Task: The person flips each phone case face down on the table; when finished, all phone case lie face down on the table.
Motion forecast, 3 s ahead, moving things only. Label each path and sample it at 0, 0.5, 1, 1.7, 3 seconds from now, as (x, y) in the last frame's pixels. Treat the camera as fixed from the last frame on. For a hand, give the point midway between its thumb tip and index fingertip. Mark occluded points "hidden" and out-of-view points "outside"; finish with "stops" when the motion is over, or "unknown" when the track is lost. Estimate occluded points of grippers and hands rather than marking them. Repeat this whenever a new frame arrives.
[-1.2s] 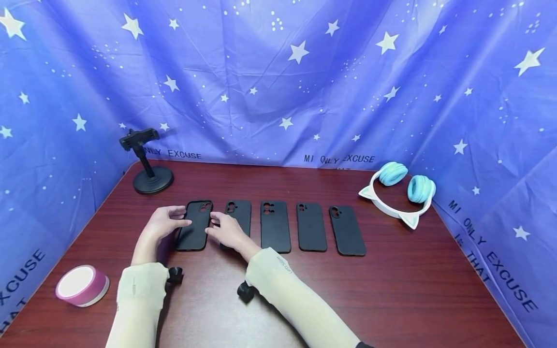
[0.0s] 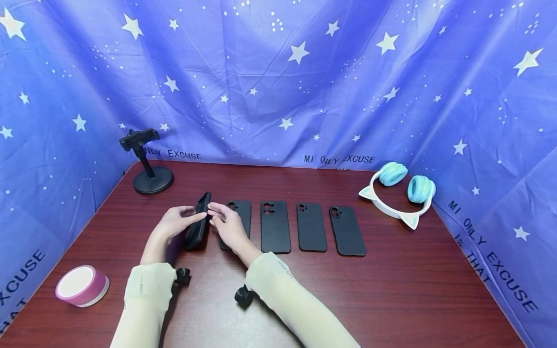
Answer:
left hand: (202, 211) (200, 211) (201, 212) (200, 210) (183, 208)
right hand: (213, 210) (215, 212) (212, 214) (209, 217) (199, 223)

